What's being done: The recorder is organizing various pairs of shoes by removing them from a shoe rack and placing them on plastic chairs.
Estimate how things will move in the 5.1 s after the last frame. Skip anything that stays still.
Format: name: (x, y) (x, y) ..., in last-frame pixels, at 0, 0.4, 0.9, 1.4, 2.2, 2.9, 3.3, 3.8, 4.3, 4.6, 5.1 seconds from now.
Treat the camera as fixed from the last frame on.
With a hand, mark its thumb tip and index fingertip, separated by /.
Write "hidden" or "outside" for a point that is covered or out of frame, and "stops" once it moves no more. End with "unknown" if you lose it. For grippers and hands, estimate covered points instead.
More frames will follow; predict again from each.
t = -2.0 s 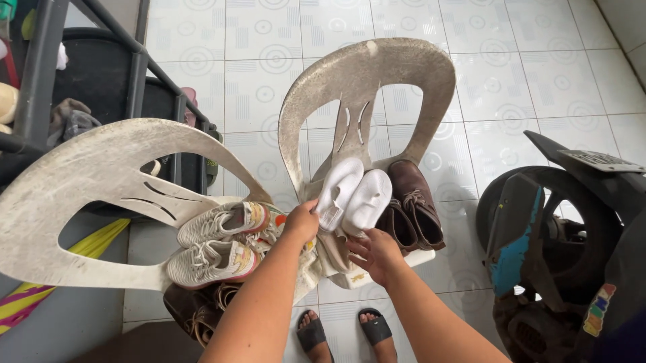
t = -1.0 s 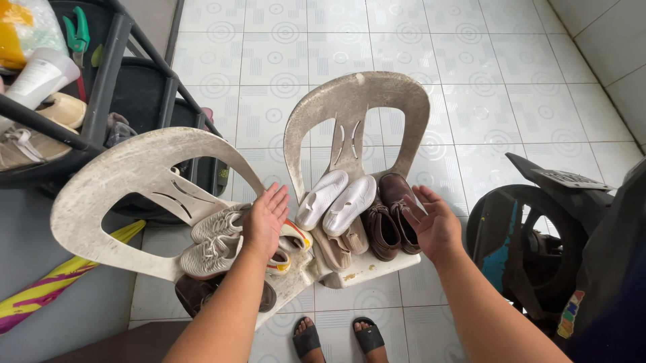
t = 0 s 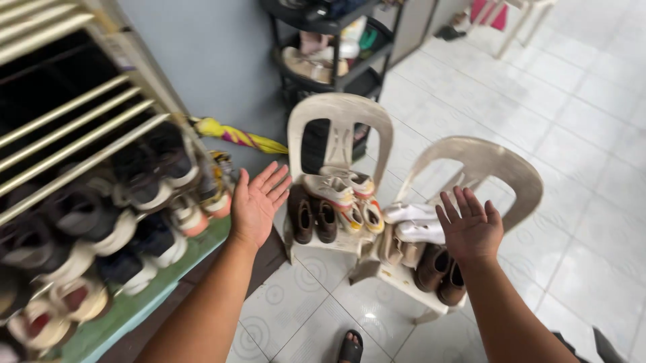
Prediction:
dark sneaker with white stripes: (35, 247) (35, 247) (35, 247) (31, 244) (52, 248) (214, 250) (295, 202) (299, 187) stops
dark sneaker with white stripes: (91, 214) (91, 214) (91, 214) (86, 215) (132, 218) (284, 229) (331, 204) (330, 181) (328, 185) (325, 180) (325, 180)
left hand: (240, 170)/(277, 163) (12, 312)/(90, 268) outside (16, 265)/outside (25, 275)/(4, 269) (200, 267)/(187, 255) (289, 198)/(281, 191) (297, 188)/(298, 177) (300, 183)/(289, 168) (281, 172)/(266, 154) (243, 188)/(227, 168)
right hand: (488, 204)/(463, 190) (331, 217)/(309, 208) (144, 228)/(131, 224) (49, 233)/(52, 206) (85, 243)/(83, 231) (249, 243)/(254, 234) (320, 207)/(325, 198) (322, 179)/(328, 175) (321, 182)/(330, 161) (349, 161)/(358, 147) (340, 162)/(345, 146)

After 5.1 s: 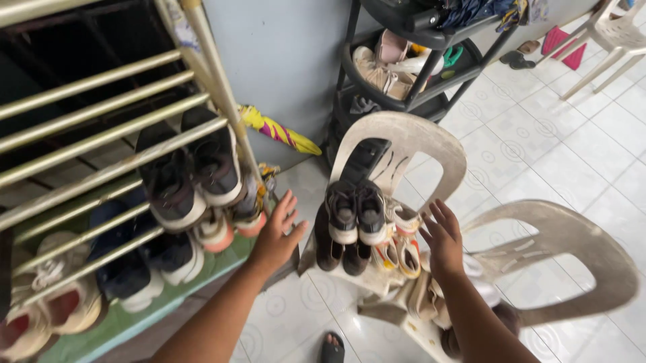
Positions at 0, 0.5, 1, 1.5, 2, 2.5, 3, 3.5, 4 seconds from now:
olive lace-up shoe: outside outside outside outside (109, 330) (336, 269) (459, 249) (497, 273) (501, 278)
olive lace-up shoe: (1, 254) (1, 254) (1, 255) (40, 264) (200, 258) (373, 250) (475, 267) (512, 292) (509, 298)
left hand: (305, 228)/(288, 195) (72, 329)/(51, 287) outside outside outside (386, 327)/(374, 300) (485, 295)/(487, 274) (510, 308)/(515, 300) (523, 312)/(523, 301)
right hand: (432, 224)/(438, 201) (241, 257)/(235, 227) outside outside (198, 356)/(195, 324) (405, 314)/(406, 290) (502, 303)/(509, 288) (537, 317)/(545, 306) (557, 337)/(556, 323)

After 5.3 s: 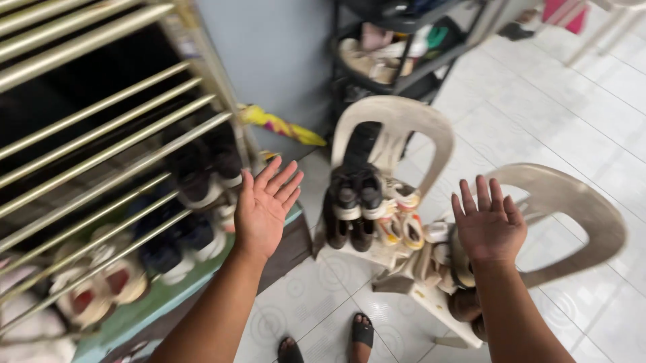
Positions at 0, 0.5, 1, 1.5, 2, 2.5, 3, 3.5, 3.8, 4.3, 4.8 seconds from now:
black sneaker with white sole: (192, 166) (192, 166) (195, 172) (217, 203) (348, 241) (398, 191) stops
black sneaker with white sole: (224, 151) (224, 151) (219, 149) (245, 166) (359, 199) (430, 193) (420, 191) stops
left hand: (241, 175)/(279, 160) (143, 198)/(159, 187) (191, 203)/(178, 187) (229, 242)/(214, 229) (363, 272)/(353, 253) (414, 213)/(415, 199) (408, 207)/(416, 198) (414, 206)/(406, 185) (399, 192)/(389, 170) (309, 182)/(312, 176) (172, 245)/(187, 232)
right hand: (507, 199)/(492, 179) (259, 161)/(251, 149) (209, 187)/(213, 164) (263, 206)/(268, 189) (399, 232)/(407, 217) (449, 211)/(460, 199) (431, 209)/(439, 200) (444, 195)/(449, 187) (470, 190)/(471, 181) (473, 189)/(459, 176) (293, 201)/(284, 191)

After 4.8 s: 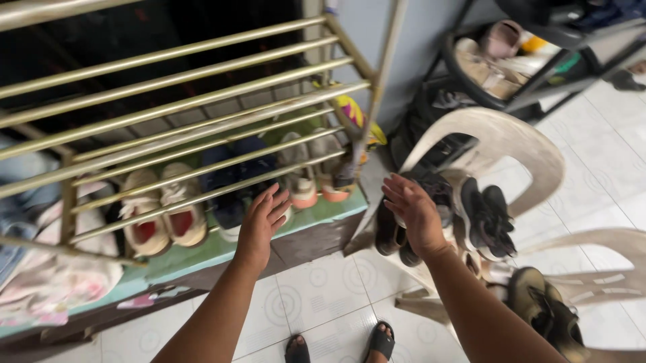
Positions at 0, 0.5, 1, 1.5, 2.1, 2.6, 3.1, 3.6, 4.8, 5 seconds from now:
navy blue sneaker: (225, 189) (225, 189) (221, 185) (286, 239) (531, 282) (557, 276) (537, 264) (539, 262) (522, 263) (522, 263)
navy blue sneaker: (258, 173) (248, 169) (261, 177) (324, 227) (560, 320) (613, 315) (588, 296) (578, 291) (551, 285) (551, 285)
left hand: (267, 195)/(277, 186) (184, 221)/(174, 204) (236, 218)/(227, 211) (323, 276)/(312, 266) (568, 335)/(568, 319) (566, 283)/(574, 275) (537, 275)/(540, 266) (539, 274)/(546, 264) (421, 193)/(426, 187) (332, 187)/(341, 179)
right hand: (409, 191)/(393, 176) (235, 201)/(241, 176) (263, 210)/(268, 195) (357, 271)/(354, 251) outside/(617, 348) (633, 323)/outside (581, 291)/(588, 288) (583, 293)/(593, 289) (622, 274)/(593, 246) (499, 216)/(481, 194)

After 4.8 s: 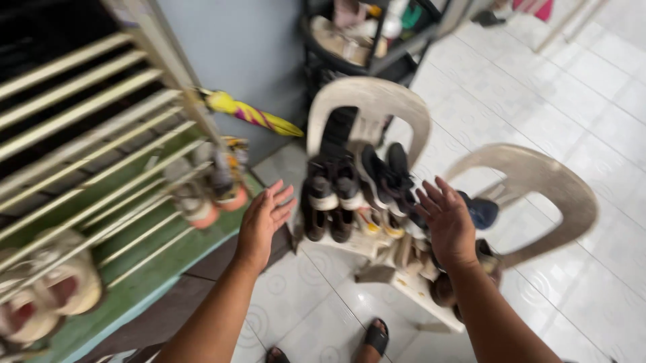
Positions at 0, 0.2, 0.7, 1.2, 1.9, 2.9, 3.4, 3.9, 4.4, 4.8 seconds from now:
gray sneaker with coral sole: (190, 192) (190, 192) (184, 186) (195, 187) (241, 252) (361, 163) stops
gray sneaker with coral sole: (222, 182) (222, 182) (213, 171) (219, 170) (275, 230) (386, 150) (386, 145) stops
left hand: (264, 189)/(280, 178) (171, 215)/(195, 201) (165, 227)/(155, 210) (187, 216)/(185, 202) (238, 253)/(232, 241) (387, 150)/(389, 145) (401, 159)/(403, 144) (357, 144)/(349, 123) (252, 158)/(273, 153) (22, 275)/(85, 241)
right hand: (452, 197)/(437, 179) (335, 185)/(327, 168) (190, 206)/(193, 177) (212, 202)/(204, 185) (281, 239)/(271, 231) (417, 139)/(415, 134) (419, 141)/(417, 133) (438, 137)/(440, 124) (453, 134)/(431, 128) (324, 175)/(302, 165)

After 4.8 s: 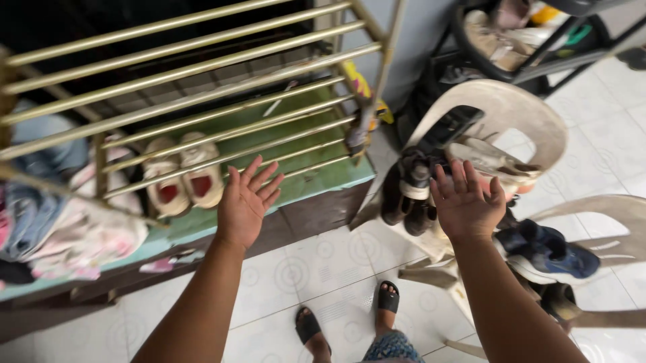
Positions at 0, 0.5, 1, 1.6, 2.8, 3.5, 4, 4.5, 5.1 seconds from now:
beige sneaker with red insole: (165, 178) (165, 178) (145, 168) (164, 192) (476, 227) (602, 267) (608, 267) (632, 269) outside
beige sneaker with red insole: (202, 169) (202, 169) (175, 160) (209, 178) (516, 245) (612, 273) (621, 280) outside outside
left hand: (229, 169)/(264, 158) (75, 217)/(102, 203) (135, 215)/(117, 191) (147, 222)/(135, 213) (495, 268)/(486, 251) outside/(645, 309) (618, 293)/(623, 287) (609, 263)/(606, 236) (558, 175)/(546, 155)
right hand: (497, 178)/(464, 160) (282, 148)/(260, 150) (156, 205)/(153, 174) (197, 205)/(206, 189) (544, 289)/(560, 283) outside (641, 309)/outside outside outside

